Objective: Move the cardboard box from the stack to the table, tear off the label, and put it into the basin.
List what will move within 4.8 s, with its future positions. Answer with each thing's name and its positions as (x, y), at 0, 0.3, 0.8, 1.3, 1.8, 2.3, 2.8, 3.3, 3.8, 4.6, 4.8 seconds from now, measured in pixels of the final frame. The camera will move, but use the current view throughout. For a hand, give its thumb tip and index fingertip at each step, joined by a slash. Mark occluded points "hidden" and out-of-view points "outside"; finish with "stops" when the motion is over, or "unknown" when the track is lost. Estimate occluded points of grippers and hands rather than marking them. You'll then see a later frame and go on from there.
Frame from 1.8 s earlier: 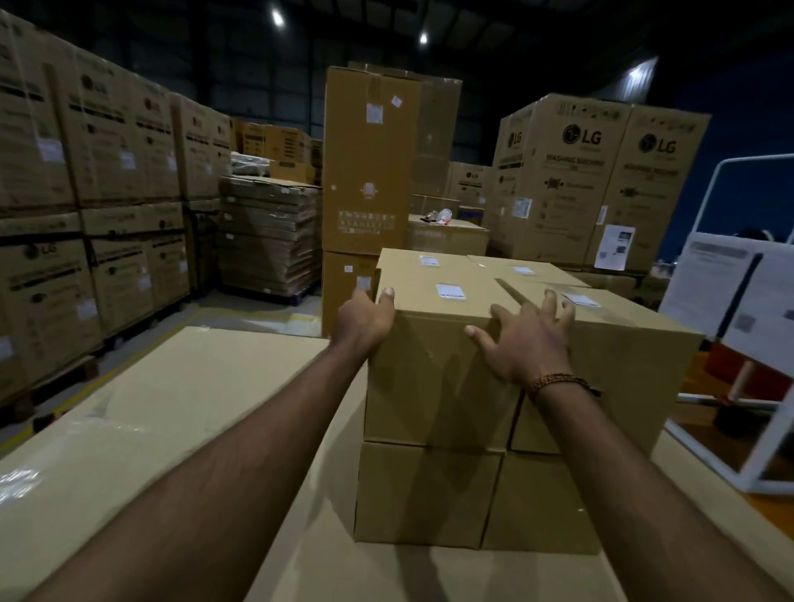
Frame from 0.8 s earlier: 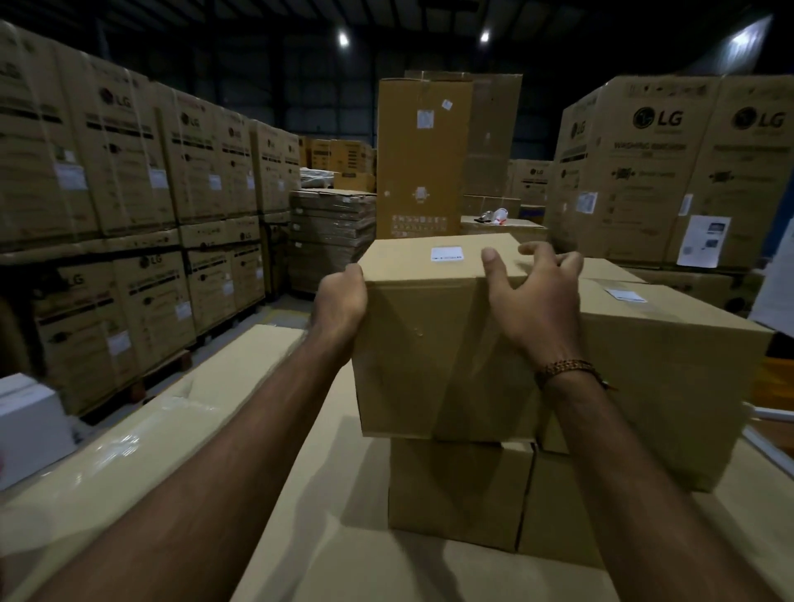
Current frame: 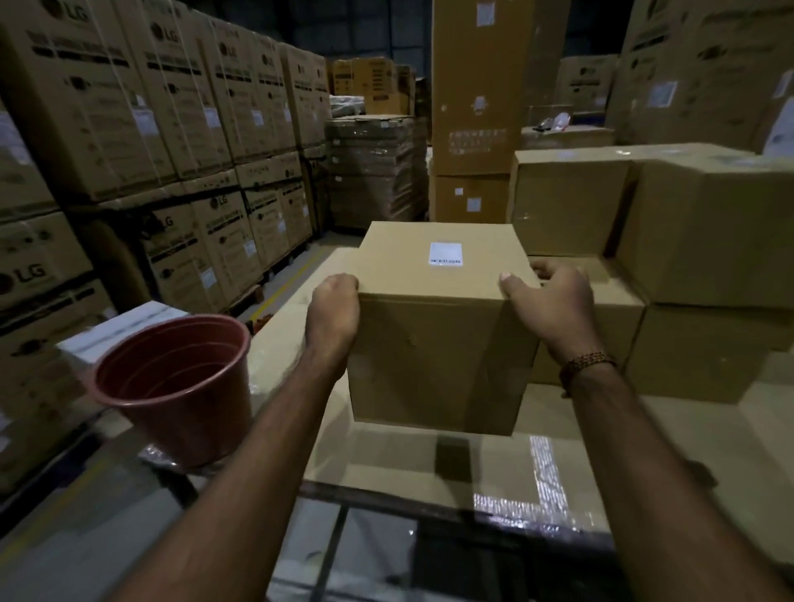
brown cardboard box: (439, 328) (419, 367) (422, 404) (426, 398) stops
white barcode label: (445, 253) (445, 253) (445, 253) (445, 253) (445, 253) (414, 337) stops
left hand: (346, 279)/(355, 298) (334, 331)/(346, 330) (350, 377)/(353, 370) (371, 332)/(350, 320) (420, 348)/(411, 318) (420, 349)/(406, 323) stops
right hand: (508, 268)/(534, 258) (482, 331)/(502, 316) (474, 381)/(491, 355) (470, 375)/(501, 345) (438, 338)/(447, 331) (440, 342)/(441, 338) (448, 331)/(448, 339) (449, 334)/(447, 340) (449, 334)/(447, 339) (437, 336)/(443, 322) (433, 358)/(453, 319)

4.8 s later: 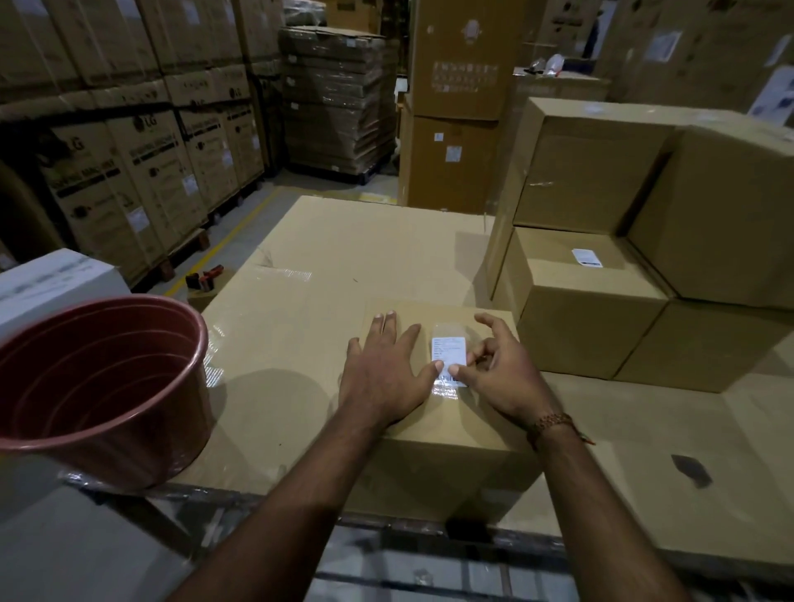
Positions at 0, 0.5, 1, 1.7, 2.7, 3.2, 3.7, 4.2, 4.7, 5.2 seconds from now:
white barcode label: (449, 357) (450, 357) (453, 357) (453, 356) (455, 355) (458, 346) (451, 340) (397, 328) (278, 330) (181, 338)
left hand: (437, 358)/(413, 317) (449, 383)/(414, 318) (443, 387)/(412, 317) (442, 386)/(413, 317) (450, 417)/(415, 322) (448, 406)/(412, 332) (411, 396)/(391, 362) (347, 402)/(341, 358) (120, 374)/(127, 332) outside
right hand: (451, 368)/(474, 318) (447, 382)/(460, 360) (451, 379)/(482, 384) (451, 369)/(464, 377) (452, 366)/(451, 367) (454, 362)/(446, 356) (451, 358)/(449, 342) (397, 347)/(390, 347) (263, 345)/(253, 351) (155, 344)/(162, 337)

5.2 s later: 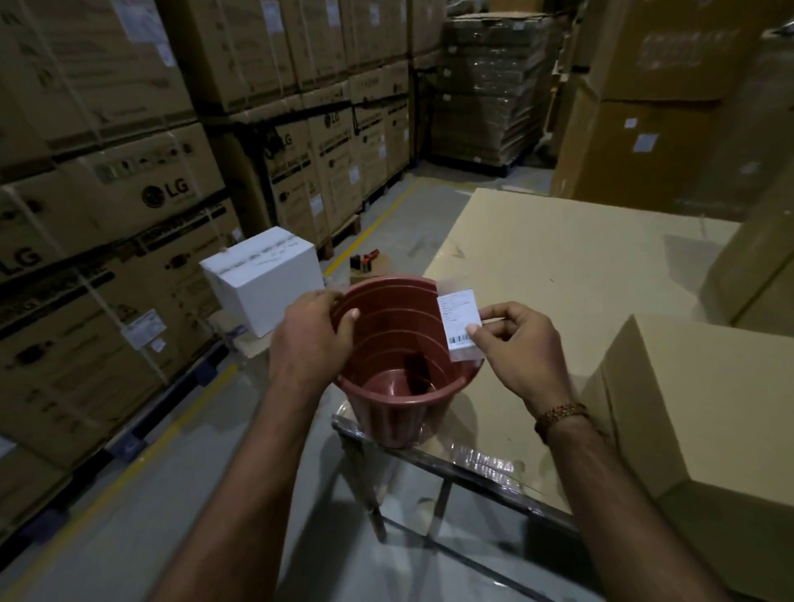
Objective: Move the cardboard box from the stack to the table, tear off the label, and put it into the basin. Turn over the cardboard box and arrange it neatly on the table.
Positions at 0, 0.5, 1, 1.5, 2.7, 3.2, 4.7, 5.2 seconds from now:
brown cardboard box: (707, 434) (707, 434) (707, 434) (707, 434) (707, 434) (740, 450) outside (749, 395)
white barcode label: (460, 323) (448, 327) (427, 348) (416, 388) (416, 388) hidden hidden hidden
red plastic basin: (403, 354) (420, 355) (428, 354) (427, 355) (405, 351) stops
left hand: (355, 310)/(341, 294) (369, 308)/(358, 286) (364, 307)/(353, 281) (357, 308)/(354, 283) (564, 351)/(579, 316) (665, 407)/(639, 375) (712, 397)/(651, 380) (758, 361)/(671, 339)
right hand: (474, 328)/(482, 322) (445, 328)/(454, 323) (420, 343)/(431, 340) (417, 349)/(432, 338) (706, 367)/(708, 365) (718, 426)/(754, 389) (781, 398)/outside outside

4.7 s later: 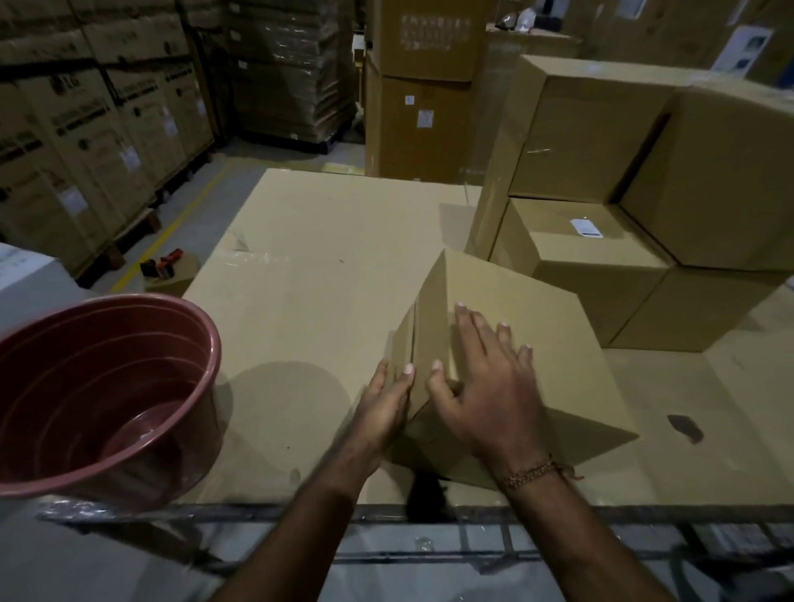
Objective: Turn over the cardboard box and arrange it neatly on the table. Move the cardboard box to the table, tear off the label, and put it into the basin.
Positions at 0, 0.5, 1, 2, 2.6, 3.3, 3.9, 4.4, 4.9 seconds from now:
brown cardboard box: (502, 370) (451, 348) (388, 332) (334, 239) (328, 227) (332, 222) (323, 218) stops
left hand: (418, 363)/(387, 354) (434, 326)/(389, 314) (413, 353)/(362, 277) (300, 239)/(300, 178) (295, 226)/(295, 168) (305, 224)/(302, 167) (332, 200)/(324, 155) (441, 165)/(433, 152) (552, 188)/(538, 169)
right hand: (437, 361)/(463, 306) (533, 331)/(539, 280) (464, 314)/(461, 284) (367, 202)/(370, 189) (359, 190)/(362, 178) (368, 190)/(372, 179) (387, 175)/(390, 171) (471, 178)/(465, 175) (630, 185)/(623, 178)

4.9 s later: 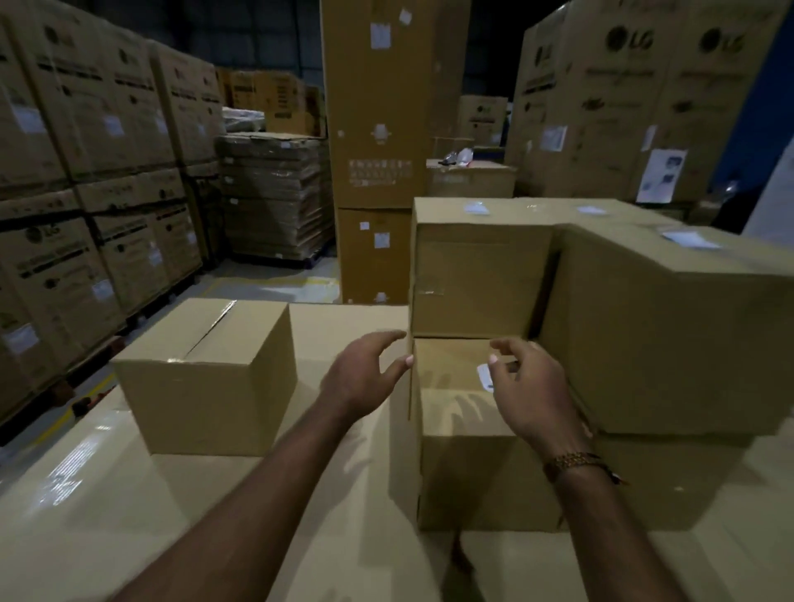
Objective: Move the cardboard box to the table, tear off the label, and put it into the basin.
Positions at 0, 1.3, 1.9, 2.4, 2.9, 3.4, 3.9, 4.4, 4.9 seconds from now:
brown cardboard box: (481, 268) (481, 268) (470, 280) (462, 271) (416, 275) (311, 378) outside outside outside
left hand: (412, 354)/(402, 328) (464, 223)/(439, 194) (433, 206)/(420, 204) (405, 204)/(396, 196) (338, 184)/(327, 165) (108, 327)/(118, 288) outside outside outside
right hand: (496, 352)/(492, 339) (510, 217)/(536, 193) (486, 209)/(514, 222) (483, 194)/(521, 179) (457, 183)/(487, 189) (310, 310)/(376, 281) outside/(282, 574) outside outside/(327, 594)

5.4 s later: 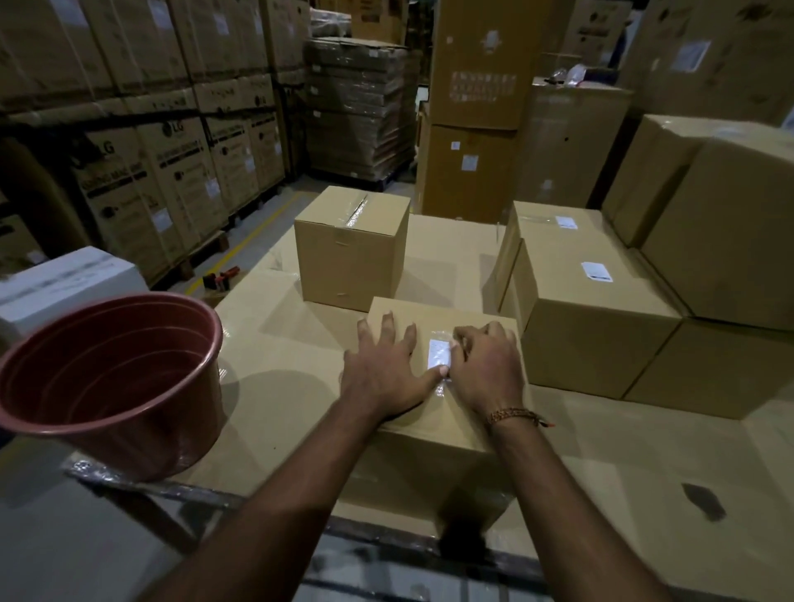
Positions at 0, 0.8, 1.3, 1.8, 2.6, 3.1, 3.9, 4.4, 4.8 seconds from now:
white barcode label: (439, 355) (443, 362) (444, 356) (447, 352) (449, 354) (450, 353) (458, 341) (463, 346) (428, 325)
left hand: (446, 366)/(412, 321) (450, 378)/(411, 321) (449, 379)/(411, 320) (453, 377)/(411, 321) (441, 392)/(409, 322) (441, 403)/(410, 323) (440, 401)/(408, 325) (437, 395)/(405, 327) (395, 379)/(379, 303)
right hand: (458, 342)/(458, 339) (463, 336)/(459, 340) (465, 324)/(464, 328) (450, 376)/(458, 343) (445, 377)/(457, 377) (446, 375)/(455, 372) (454, 366)/(448, 348) (466, 369)/(449, 347) (424, 340)/(419, 320)

